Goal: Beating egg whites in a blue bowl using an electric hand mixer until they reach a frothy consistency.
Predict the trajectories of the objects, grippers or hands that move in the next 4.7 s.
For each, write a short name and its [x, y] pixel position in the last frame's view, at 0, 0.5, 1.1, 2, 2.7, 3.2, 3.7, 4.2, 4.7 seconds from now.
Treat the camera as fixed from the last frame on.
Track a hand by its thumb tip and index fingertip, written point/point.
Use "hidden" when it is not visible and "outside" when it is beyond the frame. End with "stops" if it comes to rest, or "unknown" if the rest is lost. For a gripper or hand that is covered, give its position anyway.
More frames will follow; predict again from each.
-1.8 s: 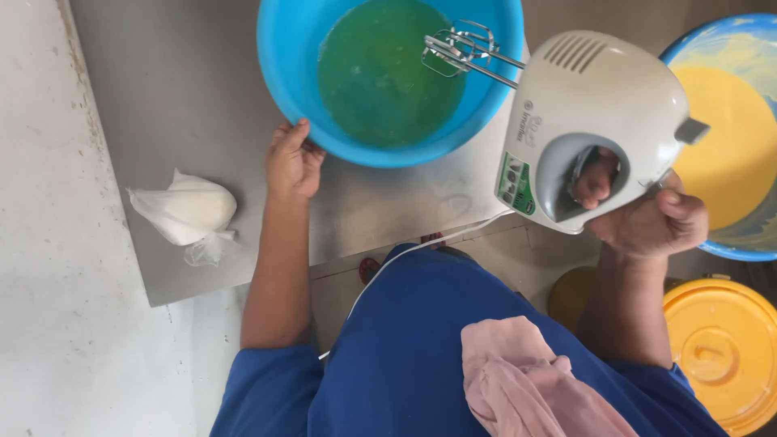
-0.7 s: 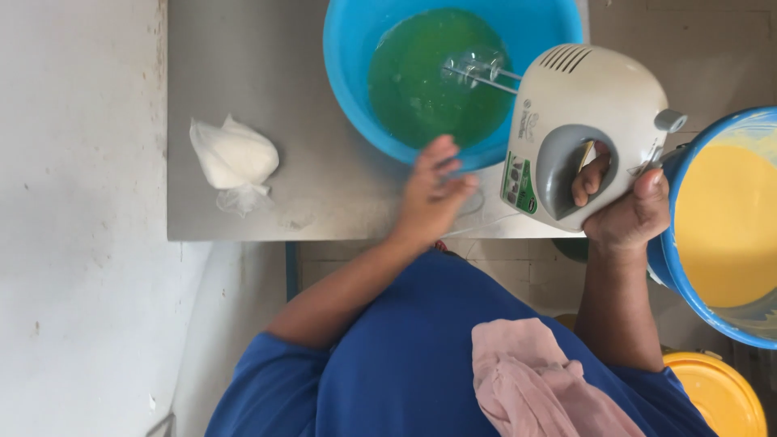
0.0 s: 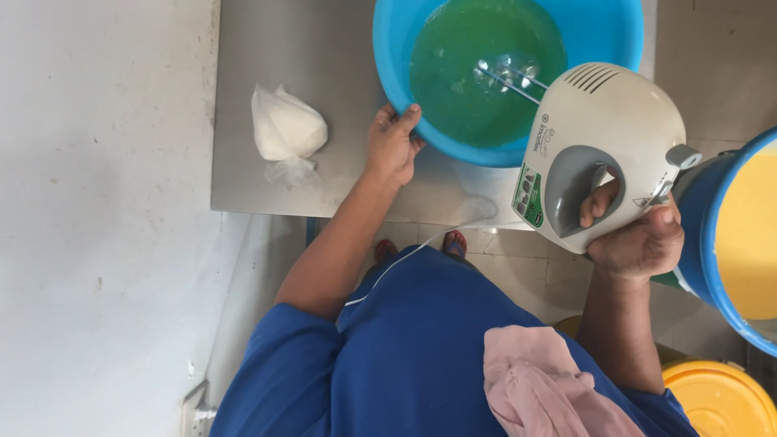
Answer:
blue plastic bowl: [507, 55] [458, 67] [449, 60] [432, 60] [429, 64] [422, 66] stops
white electric hand mixer: [602, 154] [582, 164] [554, 180] [513, 210] [495, 226] [493, 217] [492, 217] [497, 213] [499, 204]
small plastic bag of white powder: [288, 129] [288, 129] [294, 128] [248, 51] stops
left hand: [415, 106]/[408, 103] [361, 114]/[355, 110] [281, 80]/[277, 97] [345, 59]/[339, 47] [335, 42]/[326, 38] [333, 46]/[325, 38] [331, 49]/[329, 34] [331, 51]/[326, 43] [333, 52]/[330, 38]
right hand: [661, 212]/[624, 168] [642, 204]/[608, 171] [620, 230]/[562, 216] [501, 249]/[509, 252] [492, 265]/[498, 256] [490, 248]/[500, 243] [488, 249]/[501, 245] [492, 244]/[503, 238] [498, 235]/[511, 230]

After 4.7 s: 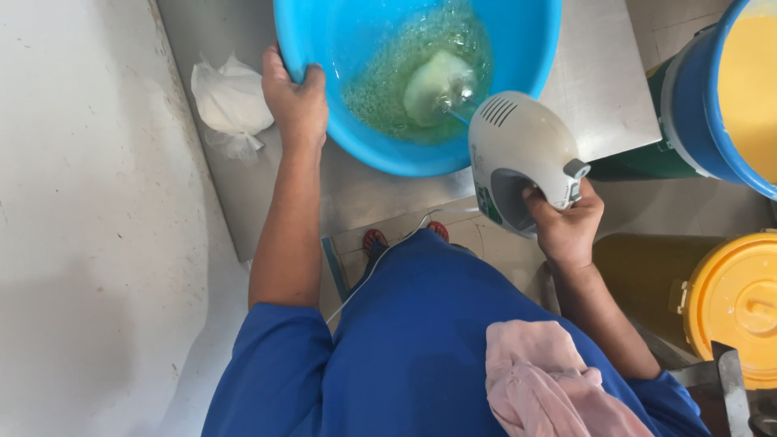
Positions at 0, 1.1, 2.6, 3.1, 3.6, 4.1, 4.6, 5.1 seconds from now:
white electric hand mixer: [522, 160] [512, 161] [510, 152] [507, 145] [505, 140] [510, 139] [516, 137] [517, 138]
left hand: [310, 70]/[304, 57] [306, 74]/[300, 65] [305, 76]/[298, 59] [306, 76]/[299, 72] [308, 75]/[301, 65] [308, 77]/[302, 69] stops
right hand: [532, 191]/[542, 181] [523, 189]/[533, 181] [521, 180]/[532, 173] [520, 177]/[532, 168] [522, 167]/[538, 157] [524, 164]/[565, 118] [530, 160]/[572, 115] [533, 157]/[573, 113]

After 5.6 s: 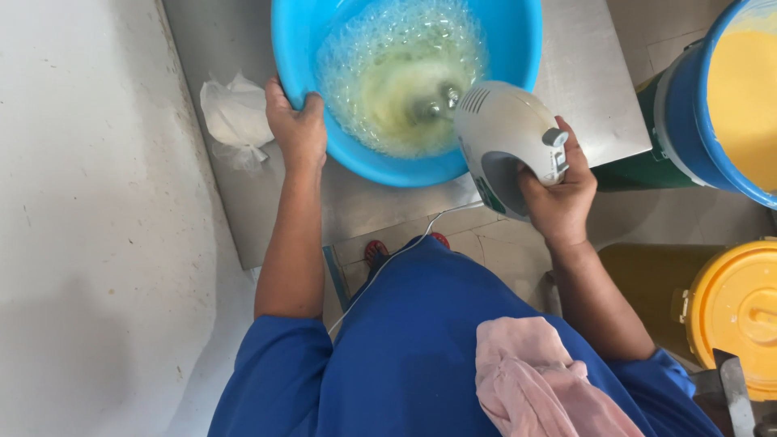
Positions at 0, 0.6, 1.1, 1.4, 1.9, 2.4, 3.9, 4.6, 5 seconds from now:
left hand: [309, 96]/[303, 92] [310, 95]/[303, 88] [308, 97]/[302, 90] [314, 99]/[288, 75] [312, 100]/[290, 77] [308, 100]/[301, 90] [306, 101]/[299, 95] stops

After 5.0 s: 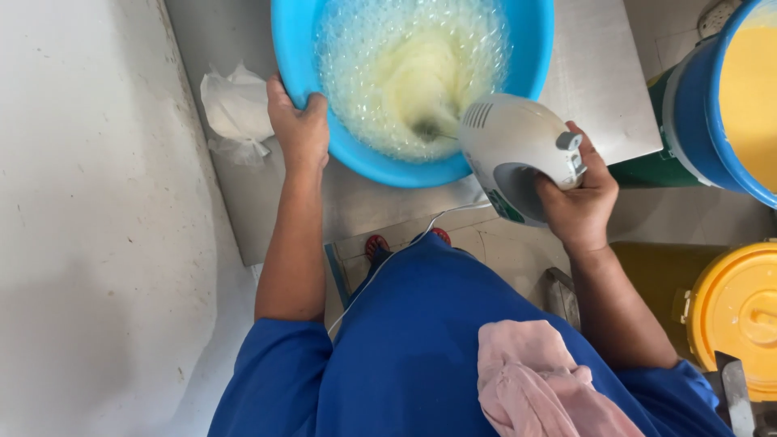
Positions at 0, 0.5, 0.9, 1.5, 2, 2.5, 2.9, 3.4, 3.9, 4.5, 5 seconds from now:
blue plastic bowl: [412, 61] [411, 70] [409, 79] [405, 77] [409, 74] [408, 79] [410, 73] [412, 80] stops
white electric hand mixer: [518, 155] [525, 166] [528, 158] [516, 164] [519, 153] [516, 157] [527, 165] [516, 169] [511, 173] [509, 158] [507, 156]
left hand: [313, 98]/[304, 91] [310, 113]/[301, 107] [307, 118]/[300, 102] [310, 119]/[288, 90] [308, 111]/[301, 98] [306, 114]/[297, 103] [307, 113]/[296, 108] [312, 120]/[293, 94] [317, 117]/[295, 88] [319, 113]/[295, 84] [315, 112]/[303, 111]
right hand: [541, 175]/[572, 129] [545, 187]/[579, 143] [547, 180]/[585, 136] [538, 184]/[565, 150] [541, 181]/[571, 137] [535, 184]/[575, 140] [551, 181]/[587, 137] [541, 185]/[574, 147] [527, 186]/[566, 148] [521, 176]/[570, 140] [522, 173]/[568, 130]

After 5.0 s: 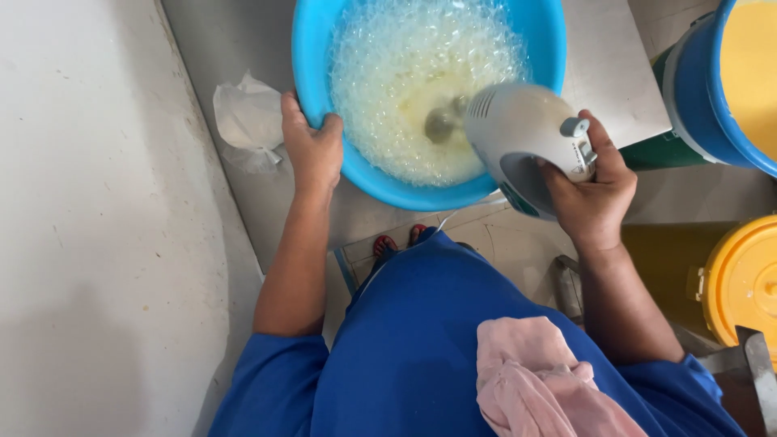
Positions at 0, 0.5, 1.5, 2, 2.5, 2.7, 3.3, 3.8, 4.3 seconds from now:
white electric hand mixer: [527, 147] [528, 147] [528, 148] [528, 145] [538, 138] [536, 142] [544, 140] [529, 137] [532, 139]
right hand: [543, 163]/[588, 117] [556, 159]/[586, 108] [556, 156]/[582, 107] [557, 155]/[584, 103] [561, 154]/[596, 103] [557, 156]/[595, 108] [564, 150]/[601, 98] [556, 152]/[586, 101] [559, 163]/[591, 111]

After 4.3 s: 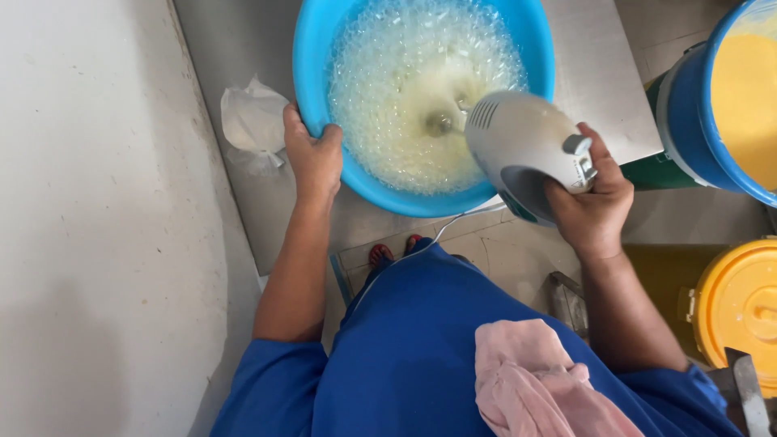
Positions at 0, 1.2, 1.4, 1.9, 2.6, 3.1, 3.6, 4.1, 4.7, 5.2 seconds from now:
white electric hand mixer: [528, 154] [538, 153] [533, 161] [533, 165] [538, 148] [533, 150] [537, 151] [534, 157] [532, 157] [539, 174]
right hand: [553, 178]/[585, 130] [560, 166]/[594, 120] [561, 169]/[585, 121] [556, 181]/[590, 135] [553, 169]/[595, 123] [553, 169]/[592, 125] [556, 170]/[597, 125] [562, 174]/[593, 127] [559, 180]/[590, 129] [557, 190]/[594, 149]

